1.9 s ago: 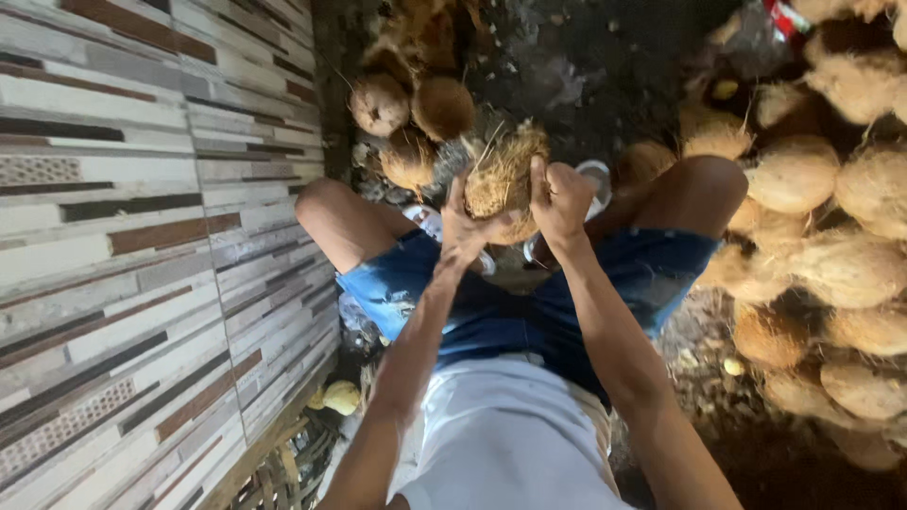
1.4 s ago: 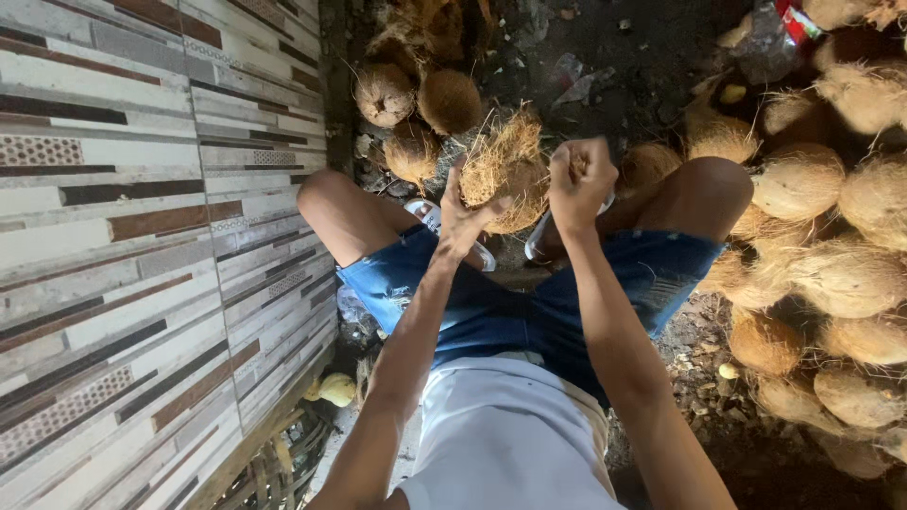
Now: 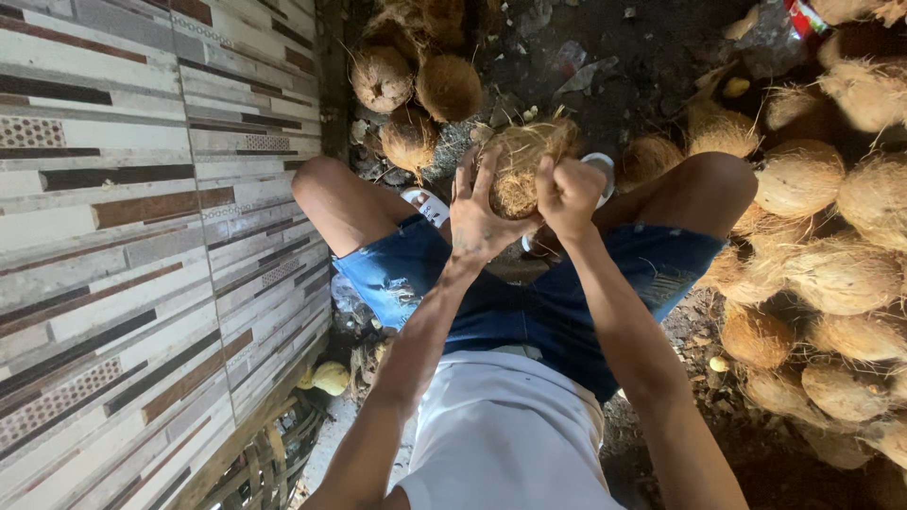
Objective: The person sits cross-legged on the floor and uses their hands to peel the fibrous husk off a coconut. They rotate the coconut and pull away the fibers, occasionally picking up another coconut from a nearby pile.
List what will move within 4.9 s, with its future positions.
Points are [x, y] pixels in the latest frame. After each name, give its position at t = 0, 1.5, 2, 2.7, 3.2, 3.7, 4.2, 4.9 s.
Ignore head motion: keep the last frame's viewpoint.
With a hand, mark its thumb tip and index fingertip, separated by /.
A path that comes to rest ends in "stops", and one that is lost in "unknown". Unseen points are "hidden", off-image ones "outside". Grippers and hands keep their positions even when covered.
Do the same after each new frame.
fibrous brown coconut: [522, 171] [519, 184] [521, 182] [532, 190] [529, 197] [545, 185] [522, 194] [515, 202]
left hand: [540, 223]/[498, 146] [526, 223]/[485, 153] [535, 225]/[496, 153] [538, 229]/[505, 161] [540, 224]/[507, 163] [536, 227]/[504, 156] [508, 233]/[502, 174] [502, 216]/[468, 181]
right hand: [548, 161]/[557, 202] [585, 143]/[576, 143] [553, 147]/[560, 179] [561, 166]/[584, 181] [560, 183]/[574, 209] [608, 152]/[606, 197] [538, 185]/[577, 164] [530, 180]/[558, 198]

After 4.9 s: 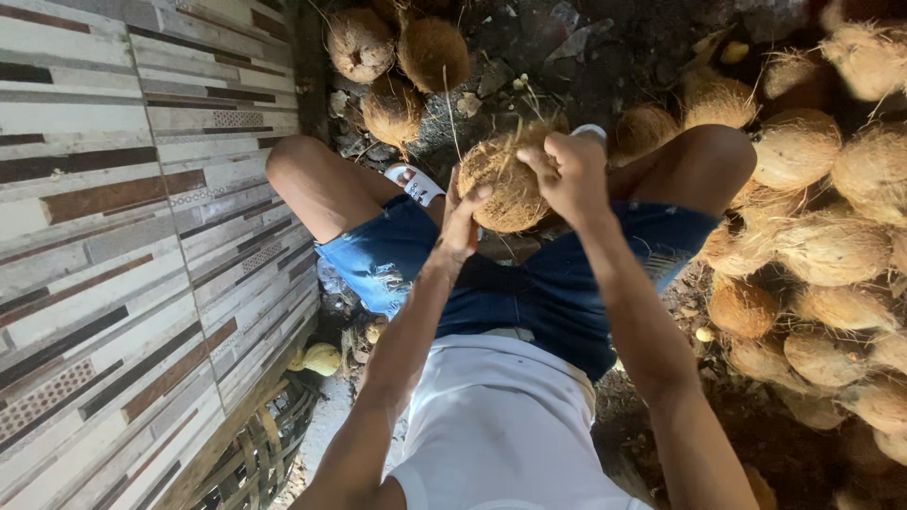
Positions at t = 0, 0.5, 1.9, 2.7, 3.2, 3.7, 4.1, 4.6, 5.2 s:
fibrous brown coconut: [506, 181] [504, 174] [507, 172] [500, 169] [493, 171] [495, 161] [495, 161] [489, 158] [485, 140]
clump of loose husk fibers: hidden hidden hidden hidden hidden hidden hidden [567, 205] [557, 171]
left hand: [493, 196]/[456, 159] [483, 188]/[455, 161] [490, 190]/[455, 151] [494, 188]/[449, 145] [480, 188]/[439, 161] [486, 180]/[441, 154] [492, 183]/[440, 157] [492, 201]/[441, 132] [493, 188]/[466, 152]
right hand: [522, 158]/[551, 178] [541, 155]/[562, 168] [556, 144]/[561, 179] [515, 167]/[556, 178] [546, 136]/[546, 175] [518, 127]/[553, 161] [536, 131]/[549, 170] [525, 125]/[550, 174] [485, 168]/[493, 192]

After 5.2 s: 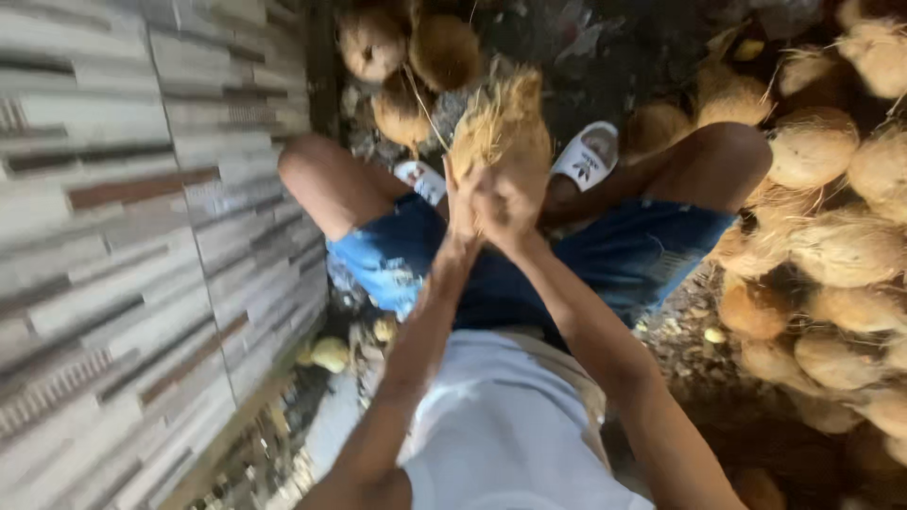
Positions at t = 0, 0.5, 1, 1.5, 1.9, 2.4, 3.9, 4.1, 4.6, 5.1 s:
fibrous brown coconut: [500, 142] [505, 157] [509, 165] [513, 178] [517, 175] [530, 173] [514, 174] stops
clump of loose husk fibers: [573, 173] [565, 143] [601, 129] [591, 138] [585, 136] [610, 146] hidden hidden hidden hidden
left hand: [506, 190]/[480, 153] [500, 187]/[440, 161] [481, 193]/[461, 158] [464, 176]/[495, 171] [475, 181]/[494, 168] [486, 184]/[495, 155] [495, 184]/[474, 151] [494, 184]/[484, 154] [507, 187]/[469, 146] [491, 173]/[476, 155]
right hand: [501, 169]/[508, 192] [538, 128]/[552, 156] [587, 112]/[578, 123] [551, 126]/[564, 129] [550, 126]/[566, 155] [587, 125]/[584, 158] [552, 129]/[572, 174] [566, 136]/[575, 178] [586, 129]/[592, 183] [550, 146]/[553, 173]

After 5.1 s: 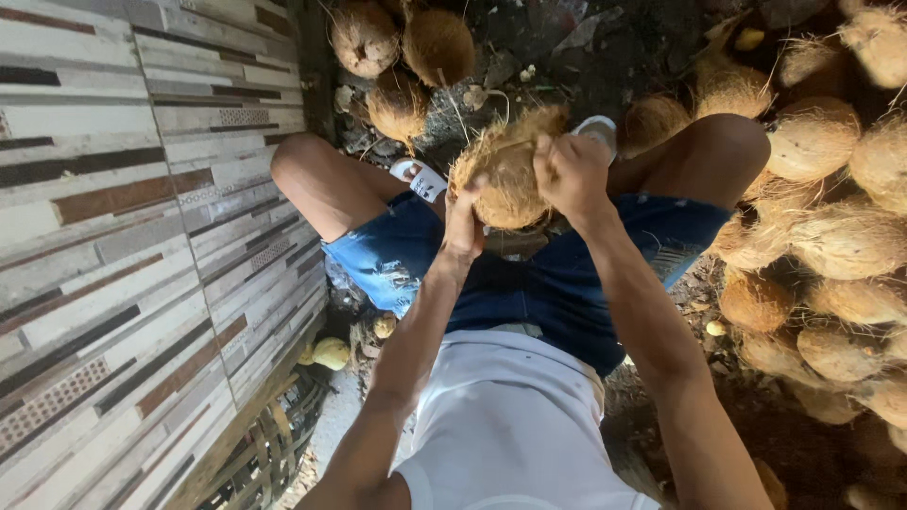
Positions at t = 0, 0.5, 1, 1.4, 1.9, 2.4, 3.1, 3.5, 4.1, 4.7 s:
fibrous brown coconut: [507, 174] [494, 167] [478, 170] [460, 161] [474, 172] [467, 157] [466, 174] [498, 192] [507, 194] [508, 174]
clump of loose husk fibers: hidden [585, 135] [583, 122] [554, 76] outside outside hidden hidden hidden hidden
left hand: [484, 174]/[469, 155] [464, 181]/[465, 159] [454, 173]/[441, 156] [440, 159]/[426, 153] [456, 170]/[443, 170] [449, 165]/[441, 160] [436, 178]/[446, 160] [482, 209]/[458, 163] [480, 201]/[470, 169] [485, 185]/[452, 148]
right hand: [543, 145]/[547, 172] [579, 116]/[587, 127] [609, 77]/[582, 107] [541, 80]/[555, 66] outside outside [536, 145]/[535, 137] [544, 155]/[555, 183] [557, 166]/[555, 187] [544, 143]/[564, 191]

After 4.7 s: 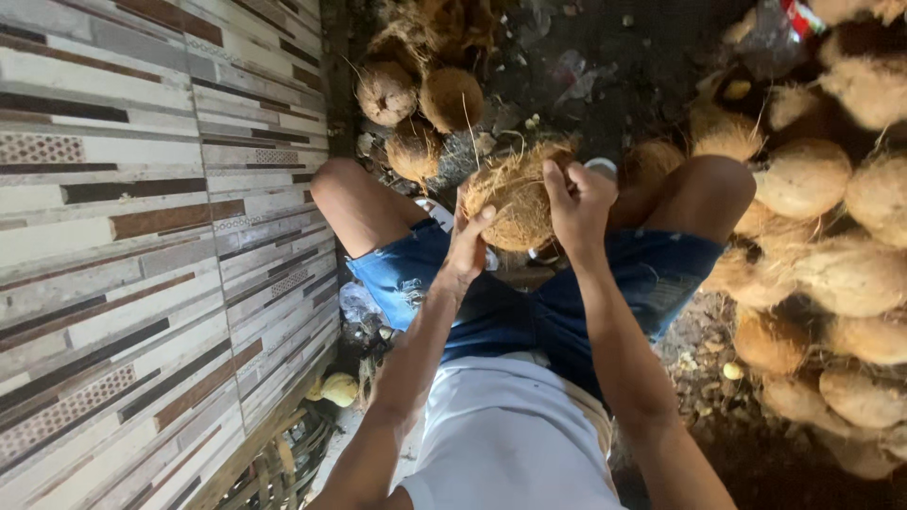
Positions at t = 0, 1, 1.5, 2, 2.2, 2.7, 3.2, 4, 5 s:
fibrous brown coconut: [516, 198] [503, 210] [513, 211] [514, 204] [516, 206] [517, 205] [519, 210] [519, 214] [526, 217]
left hand: [495, 208]/[465, 178] [495, 221]/[458, 183] [486, 244]/[490, 182] [510, 215]/[478, 173] [500, 216]/[477, 177] [495, 214]/[472, 184] [497, 214]/[467, 185] [485, 222]/[493, 201] [516, 219]/[489, 182]
right hand: [548, 168]/[568, 212] [536, 178]/[552, 213] [559, 186]/[566, 225] [543, 179]/[566, 219] [551, 181]/[560, 220] [578, 171]/[573, 200] [590, 163]/[590, 188] [555, 185]/[570, 207] [550, 173]/[563, 190]

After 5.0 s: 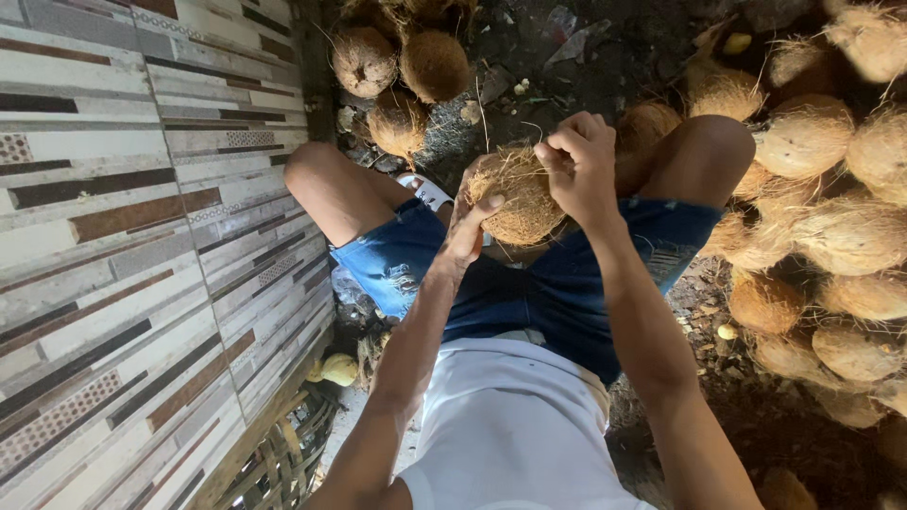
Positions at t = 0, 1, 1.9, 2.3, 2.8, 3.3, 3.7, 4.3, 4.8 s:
fibrous brown coconut: [516, 194] [508, 189] [515, 186] [515, 182] [511, 189] [512, 185] [505, 163] [504, 185] [514, 193]
left hand: [506, 196]/[477, 157] [479, 196]/[479, 174] [499, 197]/[478, 159] [491, 190]/[471, 171] [490, 188]/[481, 166] [486, 187]/[482, 168] [468, 163]/[490, 154] [459, 178]/[489, 168] [484, 192]/[501, 181]
right hand: [540, 147]/[554, 164] [536, 148]/[553, 148] [577, 147]/[571, 163] [558, 136]/[569, 181] [547, 161]/[560, 195] [548, 146]/[565, 189] [542, 179]/[551, 206] [568, 145]/[551, 145] [535, 157]/[568, 182]

